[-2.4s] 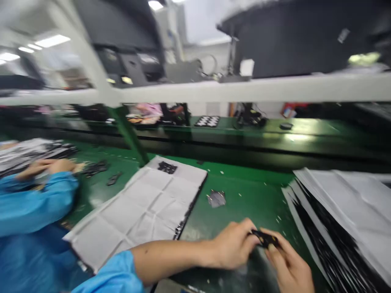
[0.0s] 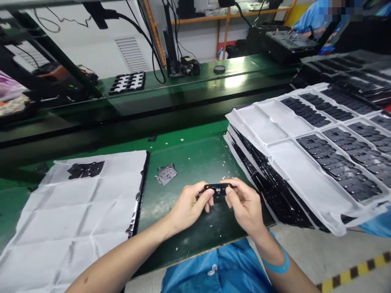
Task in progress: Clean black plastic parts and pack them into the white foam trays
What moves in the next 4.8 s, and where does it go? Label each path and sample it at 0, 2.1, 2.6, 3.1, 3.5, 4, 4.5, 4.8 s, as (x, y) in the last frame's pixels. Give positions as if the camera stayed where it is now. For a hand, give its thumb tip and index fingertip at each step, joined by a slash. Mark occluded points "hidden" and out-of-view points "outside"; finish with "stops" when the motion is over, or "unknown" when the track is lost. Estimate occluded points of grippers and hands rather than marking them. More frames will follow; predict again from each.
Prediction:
black plastic plate with cutouts: (218, 190) hidden hidden (215, 252) (155, 191) (167, 171) stops
black plastic plate with cutouts: (152, 138) (152, 138) (152, 138) (152, 138) (152, 138) (152, 138) (174, 133) (187, 130)

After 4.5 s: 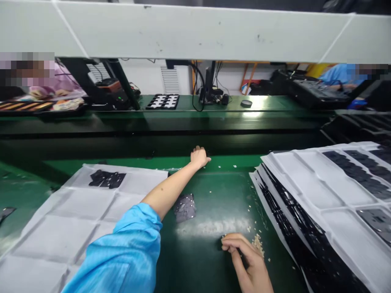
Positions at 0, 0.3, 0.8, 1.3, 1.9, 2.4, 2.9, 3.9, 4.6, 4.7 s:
black plastic plate with cutouts: (216, 168) (227, 174) (245, 282) (245, 284) (252, 286) (240, 276) (236, 278) (237, 274) stops
left hand: (211, 155)/(207, 150) (225, 177)/(223, 178) (232, 270)/(229, 281) (232, 276)/(229, 287) (236, 274)/(228, 284) (232, 271)/(229, 278) (219, 256)/(221, 274) (220, 252)/(223, 270) (222, 257)/(226, 274) (221, 254)/(224, 273)
right hand: (233, 245)/(223, 248) (248, 242)/(239, 240) (249, 263)/(240, 266) (250, 267)/(239, 271) (247, 268)/(237, 264) (244, 262)/(243, 279) (242, 271)/(236, 281) (242, 268)/(237, 279) (242, 266)/(237, 273) (241, 266)/(237, 274)

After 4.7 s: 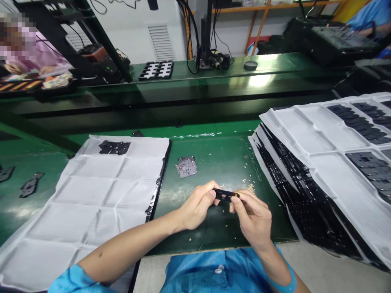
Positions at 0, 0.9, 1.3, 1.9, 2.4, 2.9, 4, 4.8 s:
black plastic plate with cutouts: (225, 195) (229, 191) (230, 192) (232, 196) (221, 197) (220, 198) (218, 203) (215, 207)
left hand: (216, 189)/(218, 203) (220, 191)/(222, 192) (221, 200)/(220, 205) (223, 199)/(224, 202) (214, 198)/(211, 210) (213, 200)/(213, 207) (210, 199)/(212, 209) (203, 195)/(203, 211)
right hand: (233, 199)/(229, 203) (238, 194)/(234, 201) (242, 195)/(237, 199) (242, 192)/(239, 188) (231, 192)/(224, 191) (229, 190)/(223, 194) (227, 199)/(222, 197) (221, 212)/(217, 202)

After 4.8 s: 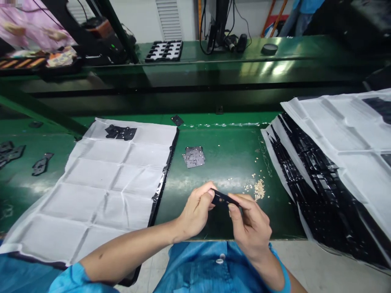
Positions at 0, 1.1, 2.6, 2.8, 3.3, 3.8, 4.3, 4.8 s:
black plastic plate with cutouts: (224, 200) (208, 198) (195, 157) stops
black plastic plate with cutouts: (177, 120) (177, 120) (197, 117) (210, 132) (217, 180) (220, 190) (226, 195) (229, 190)
left hand: (214, 188)/(212, 203) (209, 198)/(201, 195) (199, 119)/(197, 117) (210, 134)/(204, 134) (223, 185)/(212, 185) (221, 194)/(217, 203) (224, 198)/(215, 206) (228, 194)/(218, 202)
right hand: (232, 206)/(228, 196) (216, 189)/(213, 190) (241, 184)/(234, 186) (242, 182)/(238, 178) (222, 187)/(223, 189) (231, 185)/(228, 186) (236, 189)/(229, 195) (239, 190)/(232, 192)

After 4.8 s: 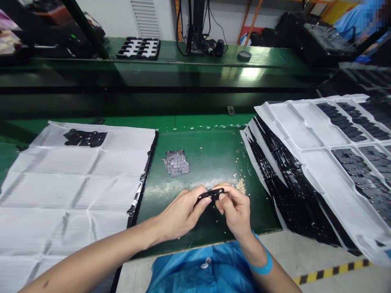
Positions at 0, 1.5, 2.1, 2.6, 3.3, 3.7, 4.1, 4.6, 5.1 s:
black plastic plate with cutouts: (211, 194) (204, 204) (204, 200) (216, 185) (206, 187) (208, 192) (210, 197) (212, 203) (203, 206)
left hand: (209, 198)/(200, 208) (198, 196)/(197, 210) (198, 196)/(197, 207) (199, 194)/(206, 194) (206, 188)/(203, 195) (204, 191)/(203, 203) (206, 197)/(206, 207) (207, 203)/(206, 213) (200, 198)/(201, 212)
right hand: (221, 192)/(214, 195) (219, 202)/(210, 201) (219, 201)/(211, 199) (227, 188)/(222, 186) (220, 187)/(215, 179) (222, 186)/(215, 183) (225, 190)/(219, 189) (226, 191)/(221, 197) (222, 196)/(218, 199)

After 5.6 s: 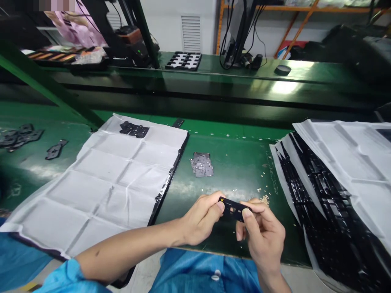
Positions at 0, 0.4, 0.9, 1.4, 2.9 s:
black plastic plate with cutouts: (233, 209) (231, 210) (226, 207) (222, 204) (143, 128)
left hand: (225, 201)/(220, 215) (223, 198)/(218, 214) (216, 196)/(212, 210) (213, 194)/(209, 209) (148, 128)/(145, 124)
right hand: (245, 208)/(241, 210) (242, 209)/(239, 211) (235, 207)/(231, 204) (231, 200)/(226, 200) unknown

